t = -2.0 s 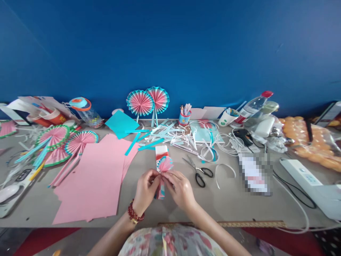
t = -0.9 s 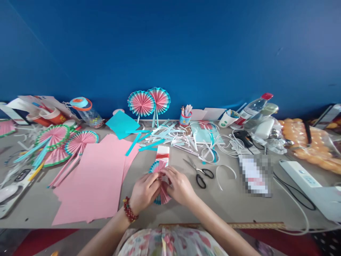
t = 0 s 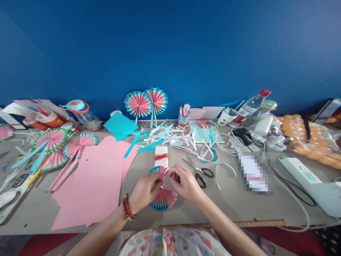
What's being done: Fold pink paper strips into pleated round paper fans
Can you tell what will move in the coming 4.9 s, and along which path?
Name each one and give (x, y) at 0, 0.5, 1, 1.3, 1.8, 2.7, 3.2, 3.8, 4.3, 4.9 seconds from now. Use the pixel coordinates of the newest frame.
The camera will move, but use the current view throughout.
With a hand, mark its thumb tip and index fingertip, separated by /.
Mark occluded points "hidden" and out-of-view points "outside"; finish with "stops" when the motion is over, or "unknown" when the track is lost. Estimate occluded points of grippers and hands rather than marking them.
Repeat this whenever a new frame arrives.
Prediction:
right hand: (171, 179)/(169, 178) (166, 184)/(165, 184) (168, 185)/(164, 185) (166, 184)/(164, 185) (166, 184)/(165, 186) (165, 184)/(164, 185) (166, 186)/(163, 186) (165, 183)/(163, 186) stops

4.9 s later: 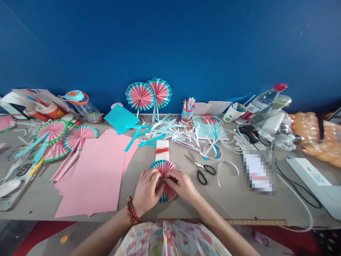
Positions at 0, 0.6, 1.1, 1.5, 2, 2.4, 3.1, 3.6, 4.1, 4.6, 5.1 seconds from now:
left hand: (162, 183)/(163, 178) (159, 182)/(163, 177) (159, 183)/(162, 178) (159, 181)/(163, 177) (160, 180)/(164, 176) (161, 179)/(165, 176) (159, 176)/(162, 178) (159, 174)/(161, 177) (156, 175)/(159, 178) (156, 177)/(158, 180) (159, 177)/(159, 178)

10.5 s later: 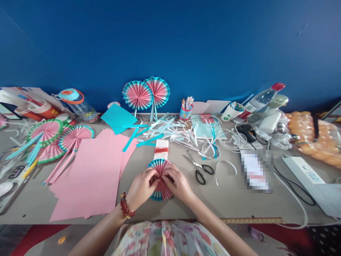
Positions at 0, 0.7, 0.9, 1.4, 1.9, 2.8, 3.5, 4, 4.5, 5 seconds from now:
right hand: (165, 176)/(163, 179) (166, 176)/(163, 178) (166, 176)/(163, 178) (165, 176)/(163, 178) (166, 176)/(163, 178) (170, 175)/(170, 178) (182, 170)/(184, 176) (171, 178)/(168, 180) (171, 177)/(168, 179) (173, 177)/(173, 182)

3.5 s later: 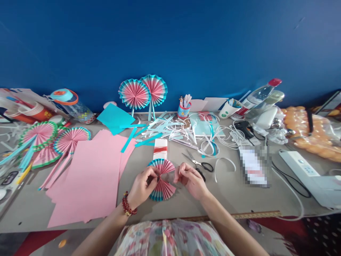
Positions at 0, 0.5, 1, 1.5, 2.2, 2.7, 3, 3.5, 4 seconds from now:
left hand: (156, 178)/(156, 180) (155, 178)/(156, 181) (154, 178)/(154, 180) (155, 179)/(154, 181) (156, 174)/(153, 171) (156, 172)/(153, 171) (155, 171)/(152, 168) (155, 171)/(152, 168) (157, 174)/(154, 170)
right hand: (182, 169)/(184, 175) (171, 177)/(169, 180) (171, 177)/(168, 178) (173, 176)/(174, 181) (169, 177)/(174, 184) (170, 176)/(175, 182) (171, 177)/(174, 180) (170, 178)/(175, 185) (169, 174)/(172, 180)

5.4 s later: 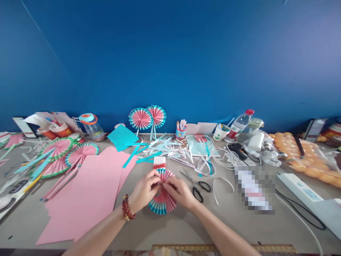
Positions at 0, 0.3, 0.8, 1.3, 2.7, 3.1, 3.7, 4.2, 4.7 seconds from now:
right hand: (165, 184)/(167, 191) (166, 181)/(168, 187) (168, 183)/(171, 190) (171, 179)/(171, 176) (169, 189)/(168, 191) (168, 190)/(166, 192) (168, 187)/(165, 187) stops

